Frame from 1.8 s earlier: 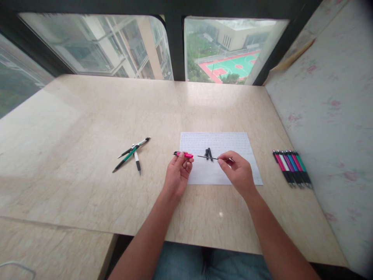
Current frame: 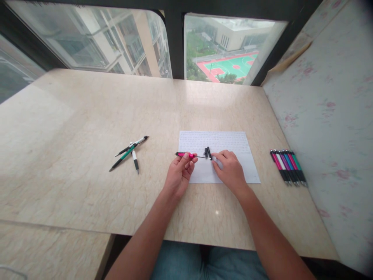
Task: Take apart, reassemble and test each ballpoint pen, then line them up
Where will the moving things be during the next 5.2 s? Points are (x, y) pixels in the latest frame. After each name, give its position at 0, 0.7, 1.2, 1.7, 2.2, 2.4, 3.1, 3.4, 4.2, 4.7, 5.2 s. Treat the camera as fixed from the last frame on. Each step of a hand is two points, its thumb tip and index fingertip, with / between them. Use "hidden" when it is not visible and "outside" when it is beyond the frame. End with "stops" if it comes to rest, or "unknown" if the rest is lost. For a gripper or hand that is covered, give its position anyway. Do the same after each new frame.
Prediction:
left hand: (189, 154)/(190, 155) (189, 154)/(189, 155) (190, 154)/(189, 154) (192, 155)/(191, 155) (191, 155)/(191, 155) (196, 157)/(195, 157) (191, 155)/(192, 156) (192, 154)/(192, 156) (186, 152)/(184, 153) (195, 156)/(193, 155) (196, 158)/(194, 156)
right hand: (214, 161)/(211, 155) (216, 159)/(219, 159) (215, 161)/(218, 160) (214, 162)/(216, 162) (215, 161)/(218, 161) (212, 163)/(214, 162) (214, 159)/(214, 157) (218, 157)/(218, 158) (225, 157)/(222, 156) (215, 162)/(211, 160) (215, 160)/(212, 159)

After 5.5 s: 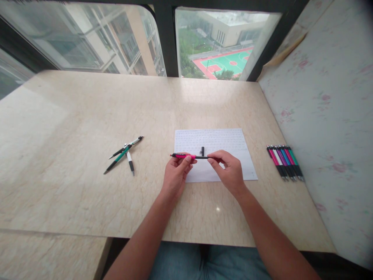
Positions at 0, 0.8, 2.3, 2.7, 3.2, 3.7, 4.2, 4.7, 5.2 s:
pink ballpoint pen barrel: (183, 156) (184, 156) (187, 158) (187, 157) (188, 158) (188, 158) (180, 155) (178, 155) (174, 153)
black lower pen tube: (202, 157) (202, 159) (203, 160) (202, 160) (204, 161) (203, 161) (197, 155) (195, 155) (192, 152)
left hand: (191, 157)/(189, 155) (192, 156)/(190, 156) (195, 158)/(193, 158) (196, 158)/(193, 157) (197, 159)/(194, 158) (196, 159)/(194, 158) (187, 154)/(186, 155) (185, 154)/(184, 155) (181, 152)/(179, 152)
right hand: (210, 159)/(207, 159) (210, 161)/(208, 162) (209, 161)/(209, 165) (209, 161)/(209, 166) (210, 160)/(210, 166) (210, 160)/(210, 167) (214, 156)/(211, 148) (205, 156)/(204, 148) (215, 152)/(212, 150)

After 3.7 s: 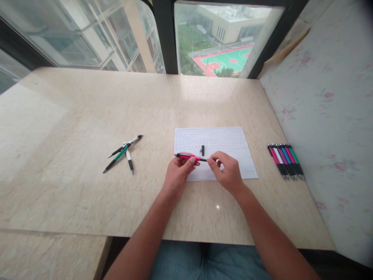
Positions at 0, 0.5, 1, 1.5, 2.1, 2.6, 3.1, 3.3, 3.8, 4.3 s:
pink ballpoint pen barrel: (188, 157) (180, 154) (178, 153) (174, 152) (177, 152) (182, 154) (176, 153) (177, 153) (175, 153) (178, 152)
black lower pen tube: (203, 160) (197, 154) (196, 153) (192, 151) (194, 153) hidden hidden hidden hidden hidden
black rubber grip sleeve: (203, 150) (203, 150) (204, 150) (210, 148) (205, 152) (199, 156) (194, 152) (195, 152) (192, 151) (196, 153)
left hand: (196, 158)/(194, 157) (187, 153)/(186, 154) (185, 152)/(184, 153) (181, 150)/(179, 150) (185, 152)/(183, 152) (191, 154)/(188, 154) (184, 152)/(182, 152) (184, 152)/(182, 153) (183, 151)/(180, 152) (186, 152)/(183, 151)
right hand: (210, 159)/(210, 166) (214, 154)/(211, 147) (205, 155)/(204, 146) (215, 150)/(212, 149) (212, 154)/(209, 152) (205, 159)/(201, 157) (205, 156)/(198, 147) (203, 153)/(198, 151) (210, 151)/(207, 149) (206, 153)/(204, 151)

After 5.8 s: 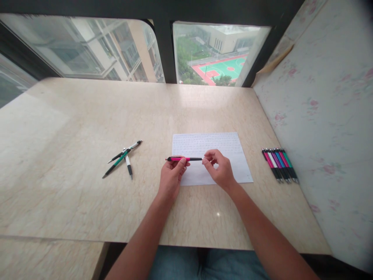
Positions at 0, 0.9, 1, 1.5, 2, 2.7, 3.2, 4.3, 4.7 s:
pink ballpoint pen barrel: (178, 159) (179, 159) (180, 159) (179, 159) (186, 159) (222, 141) (223, 141) (222, 142) (218, 144)
black rubber grip sleeve: (195, 159) (196, 160) (196, 160) (194, 162) (198, 166) (212, 154) (211, 154) (211, 155) (209, 157)
silver pen tip cone: (203, 159) (203, 160) (203, 160) (205, 166) (206, 172) (207, 161) (207, 159) (206, 160) (204, 164)
left hand: (186, 159)/(184, 158) (187, 159)/(185, 160) (188, 159)/(185, 160) (188, 160)/(186, 161) (193, 164)/(189, 166) (195, 165)/(193, 167) (193, 164)/(192, 167) (192, 166)/(192, 168) (183, 179)/(188, 173)
right hand: (204, 159)/(204, 158) (204, 160)/(204, 166) (204, 160)/(205, 165) (200, 165)/(197, 164) (195, 168)/(192, 167) (213, 153)/(232, 131) (214, 152)/(232, 132) (213, 152)/(231, 133) (210, 155)/(225, 134)

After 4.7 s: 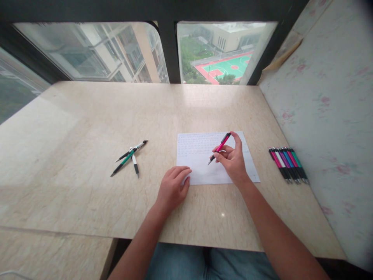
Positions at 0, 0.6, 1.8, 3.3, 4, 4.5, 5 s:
pink ballpoint pen barrel: (223, 142) (228, 152) (212, 155) (214, 154) (225, 152) (241, 147) (231, 147)
black rubber grip sleeve: (213, 156) (212, 162) hidden hidden (207, 159) (234, 163) (223, 162)
silver pen tip cone: (209, 163) (206, 165) hidden hidden (200, 163) (231, 171) (219, 170)
left hand: (188, 178)/(193, 172) (193, 182)/(196, 174) (194, 183)/(198, 176) (194, 183)/(198, 174) (192, 181)/(196, 174) (189, 178)/(194, 173) (199, 171)/(204, 167)
right hand: (214, 153)/(230, 133) (210, 150)/(212, 155) (193, 149)/(198, 158) (197, 148)/(202, 159) (207, 148)/(208, 143) (239, 142)/(232, 139) (231, 143)/(235, 132)

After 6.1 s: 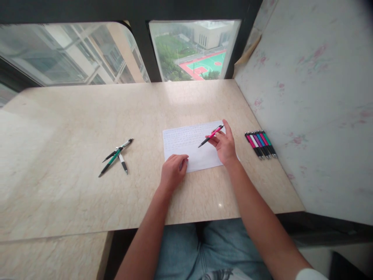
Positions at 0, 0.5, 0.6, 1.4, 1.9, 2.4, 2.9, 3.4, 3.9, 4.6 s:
pink ballpoint pen barrel: (215, 132) (217, 142) (216, 142) (243, 142) (237, 145) (246, 142) (247, 140) (247, 141) (248, 140) (246, 143)
black rubber grip sleeve: (205, 142) (220, 149) (223, 150) (250, 152) (246, 155) (253, 153) (254, 151) (255, 151) (254, 151) (253, 156)
silver pen tip cone: (199, 146) hidden hidden hidden hidden hidden hidden hidden hidden (256, 161)
left hand: (185, 161)/(188, 159) (186, 160)/(189, 158) (186, 160)/(189, 158) (185, 159)/(188, 157) (185, 159)/(187, 157) (185, 158)/(187, 157) (185, 158)/(187, 156) (184, 159)/(187, 156) (185, 158)/(187, 156) (165, 169)/(169, 164)
right hand: (216, 133)/(223, 119) (221, 145)/(220, 138) (221, 146)/(219, 141) (248, 150)/(248, 149) (244, 154)/(243, 149) (251, 152)/(250, 149) (253, 150)/(253, 146) (254, 150)/(253, 148) (253, 148)/(255, 147) (202, 149)/(203, 153)

